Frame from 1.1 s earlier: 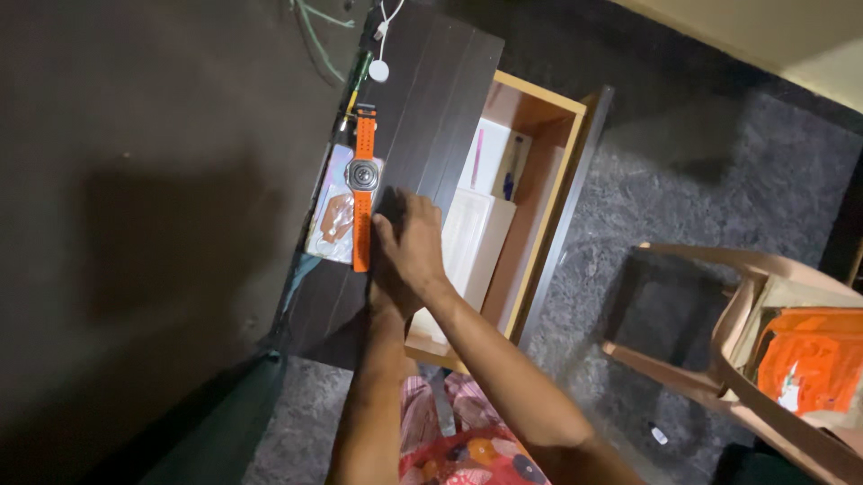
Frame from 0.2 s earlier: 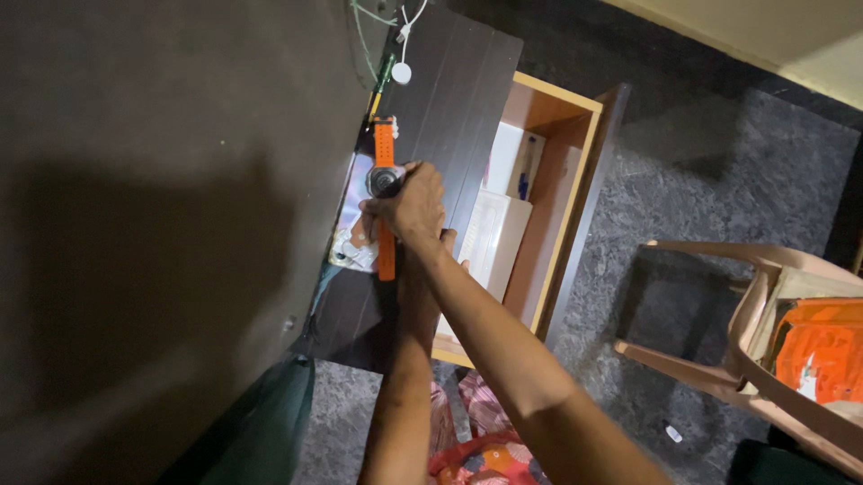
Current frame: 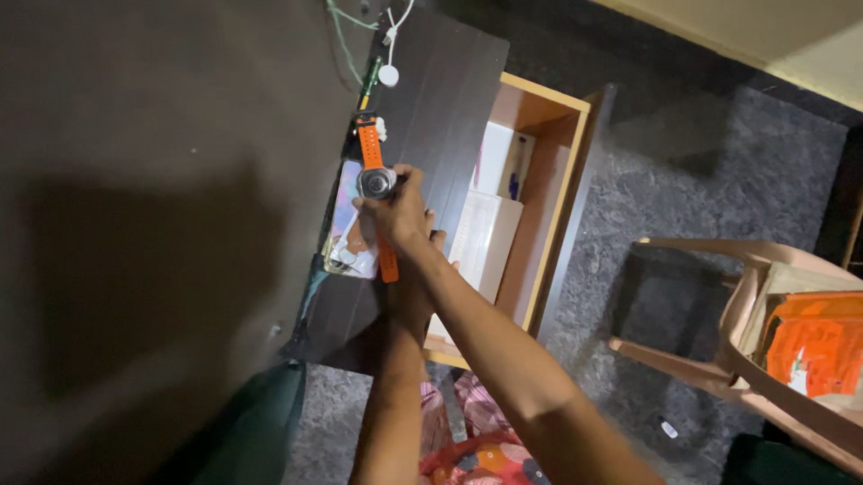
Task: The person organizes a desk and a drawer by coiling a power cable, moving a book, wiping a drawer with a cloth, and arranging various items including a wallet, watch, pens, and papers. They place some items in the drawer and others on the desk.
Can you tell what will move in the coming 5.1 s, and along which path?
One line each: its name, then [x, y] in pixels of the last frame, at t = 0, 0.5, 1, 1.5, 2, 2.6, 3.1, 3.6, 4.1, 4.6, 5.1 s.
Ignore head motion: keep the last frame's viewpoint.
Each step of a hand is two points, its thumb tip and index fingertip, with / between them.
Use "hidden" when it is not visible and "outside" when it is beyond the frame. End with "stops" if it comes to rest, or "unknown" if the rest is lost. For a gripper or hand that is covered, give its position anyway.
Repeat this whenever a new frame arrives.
smartwatch with orange strap: [376, 183] [537, 161] [586, 132] [530, 133] [524, 158] [533, 144] [540, 142] [534, 219] [532, 245] [524, 247] [524, 247]
flat clear plastic packet with brown print: [353, 224] [502, 189] [560, 162] [520, 165] [502, 186] [510, 170] [518, 173] [518, 173] [518, 173] [515, 171] [522, 163]
left hand: [455, 265]/[442, 231] [467, 256]/[450, 222] [493, 177]/[481, 157] [496, 186]/[483, 167] [494, 190]/[481, 171] [493, 189]/[480, 171] [493, 187]/[480, 169] [493, 189]/[482, 169] [496, 187]/[485, 167] [498, 188]/[487, 168] [502, 184]/[491, 163]
right hand: [353, 196]/[393, 162] [528, 174]/[552, 150] [573, 151]/[589, 138] [525, 156]/[530, 139] [519, 172]/[522, 166] [499, 181]/[500, 168] [528, 171]/[541, 146] [518, 252]/[528, 231] [515, 261]/[514, 244] [485, 191]/[484, 199] [538, 154]/[536, 144]

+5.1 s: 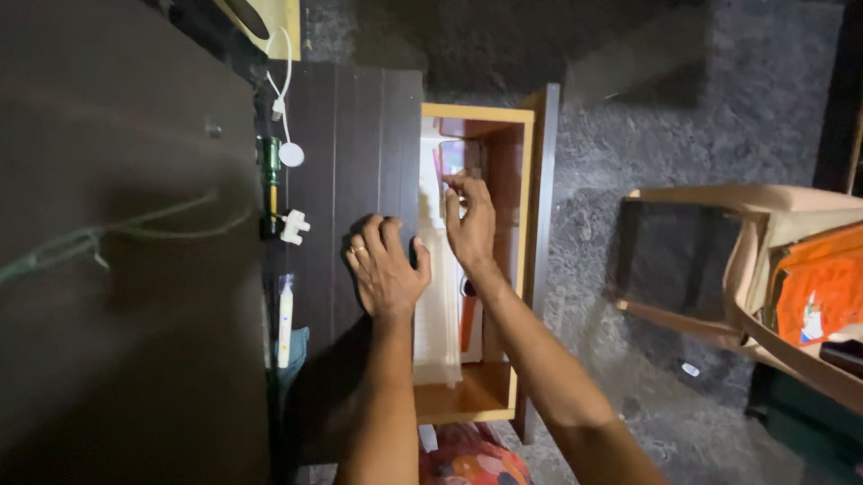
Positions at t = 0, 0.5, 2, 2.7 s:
white watch charging cable: [280, 105] [280, 105] [257, 107] [269, 149]
small white plug adapter: [293, 226] [293, 226] [294, 185] hidden
green and yellow screwdriver: [272, 176] [272, 176] [272, 176] [272, 232]
left hand: [416, 240]/[396, 224] [409, 263]/[364, 229] [371, 257]/[355, 241] [369, 255]/[350, 238]
right hand: [450, 190]/[446, 180] [345, 229]/[321, 210] [275, 223]/[258, 142] [295, 214]/[288, 194]

